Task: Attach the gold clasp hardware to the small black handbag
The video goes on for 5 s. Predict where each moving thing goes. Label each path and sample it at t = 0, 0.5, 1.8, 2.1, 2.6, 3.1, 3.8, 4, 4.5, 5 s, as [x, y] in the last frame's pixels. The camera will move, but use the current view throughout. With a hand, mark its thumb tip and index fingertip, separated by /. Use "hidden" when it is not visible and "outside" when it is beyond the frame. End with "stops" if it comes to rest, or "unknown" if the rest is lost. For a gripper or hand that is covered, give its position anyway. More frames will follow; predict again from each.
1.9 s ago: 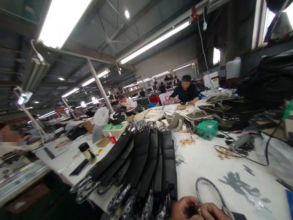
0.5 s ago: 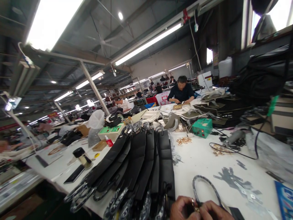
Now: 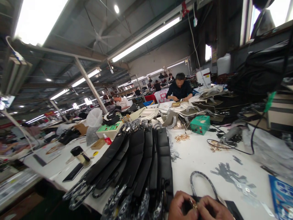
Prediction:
small black handbag with wrapped handles: [215, 211] [210, 218] outside outside outside outside outside stops
gold clasp piece: [193, 204] [191, 199] [193, 198] [194, 199] [195, 197] [220, 196] [228, 204] [229, 204] [225, 205] [223, 205]
left hand: [197, 210]/[193, 206] [194, 205]/[191, 206] [195, 202]/[194, 198] [196, 203]/[196, 200] [195, 202]/[194, 197] [185, 192]/[187, 187] [197, 190]/[206, 192] [198, 190]/[206, 190] [198, 190]/[209, 194] [197, 190]/[210, 196]

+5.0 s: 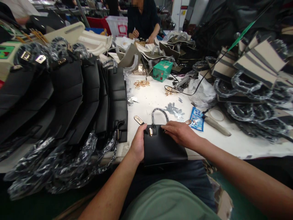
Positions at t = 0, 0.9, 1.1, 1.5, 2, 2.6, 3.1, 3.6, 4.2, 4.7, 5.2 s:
left hand: [148, 126]/[157, 128] [147, 124]/[158, 125] [148, 124]/[159, 126] [148, 126]/[159, 128] [148, 127]/[159, 129] [148, 127]/[159, 128] [148, 126]/[159, 129] [149, 128]/[160, 131] [148, 127]/[159, 127] [148, 125]/[154, 124] [143, 129]/[152, 124]
right hand: [167, 132]/[161, 128] [167, 131]/[164, 131] [166, 132]/[164, 132] [165, 133]/[164, 132] [164, 134]/[163, 132] [163, 134]/[162, 133] [163, 133]/[163, 133] [163, 134]/[163, 134] [164, 134]/[161, 135] [162, 131]/[160, 132] [195, 158]/[193, 150]

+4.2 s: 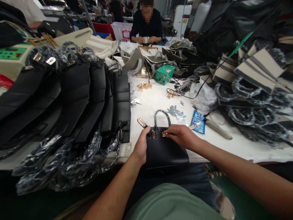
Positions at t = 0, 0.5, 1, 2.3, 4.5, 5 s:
small black handbag with wrapped handles: [166, 149] [158, 150] [147, 141] [212, 134] hidden [249, 68]
small black handbag with wrapped handles: [73, 103] [73, 103] [73, 103] [73, 103] [50, 100] [102, 115]
left hand: [151, 128]/[162, 128] [151, 126]/[157, 125] [147, 129]/[156, 125] unknown
right hand: [166, 135]/[163, 136] [165, 132]/[163, 133] [197, 159]/[196, 151] outside unknown

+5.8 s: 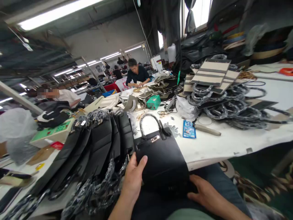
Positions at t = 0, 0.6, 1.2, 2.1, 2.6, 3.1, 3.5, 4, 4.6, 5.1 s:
small black handbag with wrapped handles: [160, 160] [166, 155] [165, 149] [153, 145] [154, 143] [155, 142] [156, 150] [159, 156] [154, 157] [153, 156]
gold clasp piece: hidden hidden hidden hidden hidden [143, 115] [154, 139] [156, 147] [153, 146] [152, 144]
left hand: [146, 155]/[144, 147] [158, 154]/[158, 152] [152, 144]/[157, 143] [147, 142]/[153, 146] unknown
right hand: [192, 192]/[184, 180] [165, 145]/[162, 144] [152, 148]/[146, 139] [149, 139]/[145, 139] [143, 117]/[144, 115] [143, 114]/[144, 115] [155, 138]/[156, 140] [156, 147]/[157, 144] [154, 147]/[152, 145] [152, 145]/[151, 144]

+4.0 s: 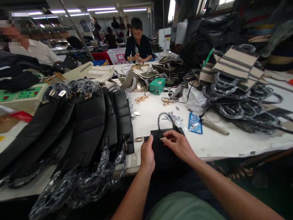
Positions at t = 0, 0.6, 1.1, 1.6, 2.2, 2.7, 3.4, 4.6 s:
gold clasp piece: [163, 139] [159, 137] [157, 135] [159, 136] [158, 136] [160, 138] [161, 136] [159, 137]
left hand: [151, 136]/[157, 136] [150, 137]/[157, 138] [152, 136]/[157, 142] [149, 135]/[154, 140] [151, 136]/[154, 144] [151, 136]/[153, 145] [152, 133]/[156, 136] [157, 135]/[158, 136]
right hand: [163, 139]/[163, 136] [160, 139]/[157, 135] [158, 136]/[155, 134] [159, 136]/[160, 135] [158, 136]/[158, 135] [160, 135]/[162, 134] [163, 135]/[162, 135] [159, 136]/[158, 136]

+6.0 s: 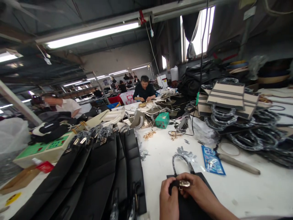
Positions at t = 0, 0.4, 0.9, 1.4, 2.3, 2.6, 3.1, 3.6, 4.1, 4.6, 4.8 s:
small black handbag with wrapped handles: [192, 199] [188, 197] [186, 197] [185, 200] [193, 209] [192, 209] [192, 206] [192, 207] [191, 207] [191, 210] [191, 210]
left hand: [176, 186]/[176, 181] [180, 198]/[179, 190] [181, 201]/[179, 191] [180, 198]/[179, 193] [172, 186]/[172, 183] [171, 185]/[172, 182] [171, 186]/[172, 181] [172, 186]/[172, 180] [171, 188]/[171, 180] stops
right hand: [179, 184]/[177, 184] [181, 188]/[176, 183] [180, 193]/[178, 192] unknown

